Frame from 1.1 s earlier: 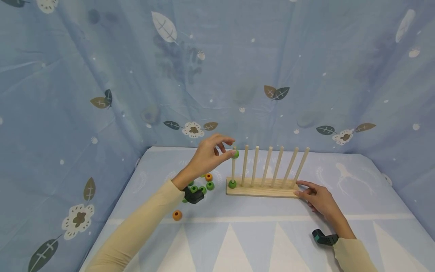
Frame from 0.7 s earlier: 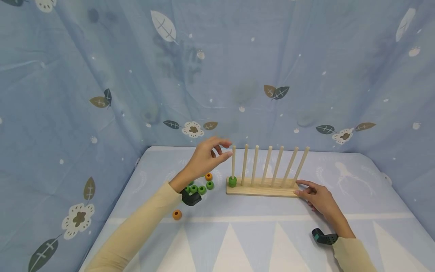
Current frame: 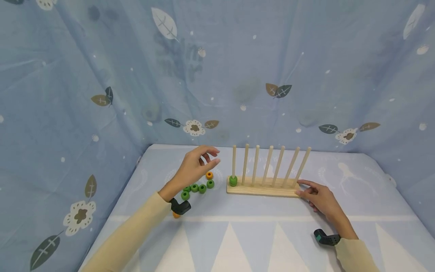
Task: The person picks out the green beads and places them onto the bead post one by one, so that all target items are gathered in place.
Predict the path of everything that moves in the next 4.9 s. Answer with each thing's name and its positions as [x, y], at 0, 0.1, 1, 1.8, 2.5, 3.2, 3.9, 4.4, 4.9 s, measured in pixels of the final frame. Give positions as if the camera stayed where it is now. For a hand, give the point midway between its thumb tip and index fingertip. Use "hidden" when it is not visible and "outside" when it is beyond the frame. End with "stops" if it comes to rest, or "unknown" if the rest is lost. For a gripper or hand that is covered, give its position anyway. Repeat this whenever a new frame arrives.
left hand: [217, 157] [216, 159] [202, 169] [190, 178] [182, 183] [181, 189] [182, 191] [183, 194] [183, 196]

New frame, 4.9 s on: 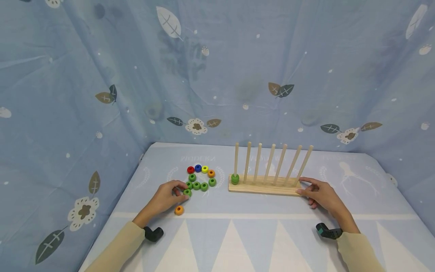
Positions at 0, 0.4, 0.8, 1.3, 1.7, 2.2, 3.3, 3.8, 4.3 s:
green wooden bead: [188, 193] [187, 192] [187, 193] [186, 192] [186, 190] [187, 188] [192, 185] stops
left hand: [186, 194] [187, 194] [186, 194] [185, 193] [185, 192] [187, 189] [191, 188] stops

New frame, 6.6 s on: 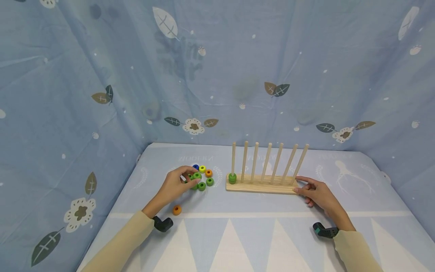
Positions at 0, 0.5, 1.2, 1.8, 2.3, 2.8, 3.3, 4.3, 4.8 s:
green wooden bead: [196, 176] [199, 173] [204, 168] [209, 164] [213, 161] [216, 157] [218, 154] [227, 142] [229, 139]
left hand: [197, 177] [199, 174] [204, 170] [208, 165] [212, 161] [215, 159] [217, 154] [226, 143] [229, 140]

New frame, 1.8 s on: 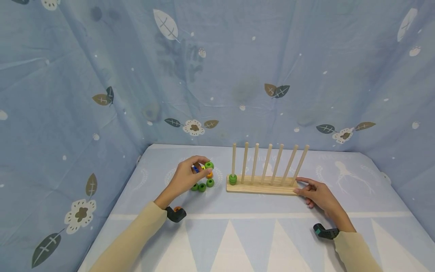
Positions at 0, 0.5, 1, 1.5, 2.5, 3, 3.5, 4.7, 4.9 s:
green wooden bead: [209, 165] [213, 161] [216, 158] [218, 154] [227, 143] [230, 141] [233, 141] [233, 174] [233, 174]
left hand: [208, 166] [213, 162] [216, 159] [218, 155] [226, 144] [229, 141] [233, 142] [223, 150] [218, 152]

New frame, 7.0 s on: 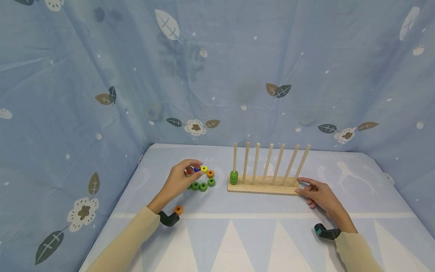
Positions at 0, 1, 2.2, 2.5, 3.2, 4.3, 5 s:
left hand: [200, 169] [191, 174] [184, 182] stops

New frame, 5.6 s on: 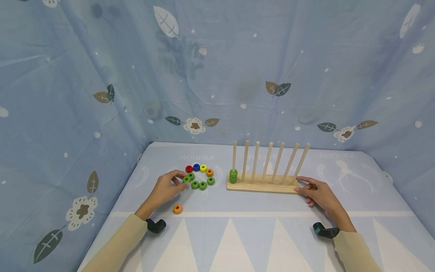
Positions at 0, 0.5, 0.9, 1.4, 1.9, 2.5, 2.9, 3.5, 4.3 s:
green wooden bead: [186, 179] [188, 178] [189, 177] [191, 176] [193, 174] [196, 173] [199, 171] [203, 167] [208, 161]
left hand: [186, 181] [186, 180] [188, 179] [190, 178] [193, 175] [195, 173] [198, 172] [202, 169] [208, 162]

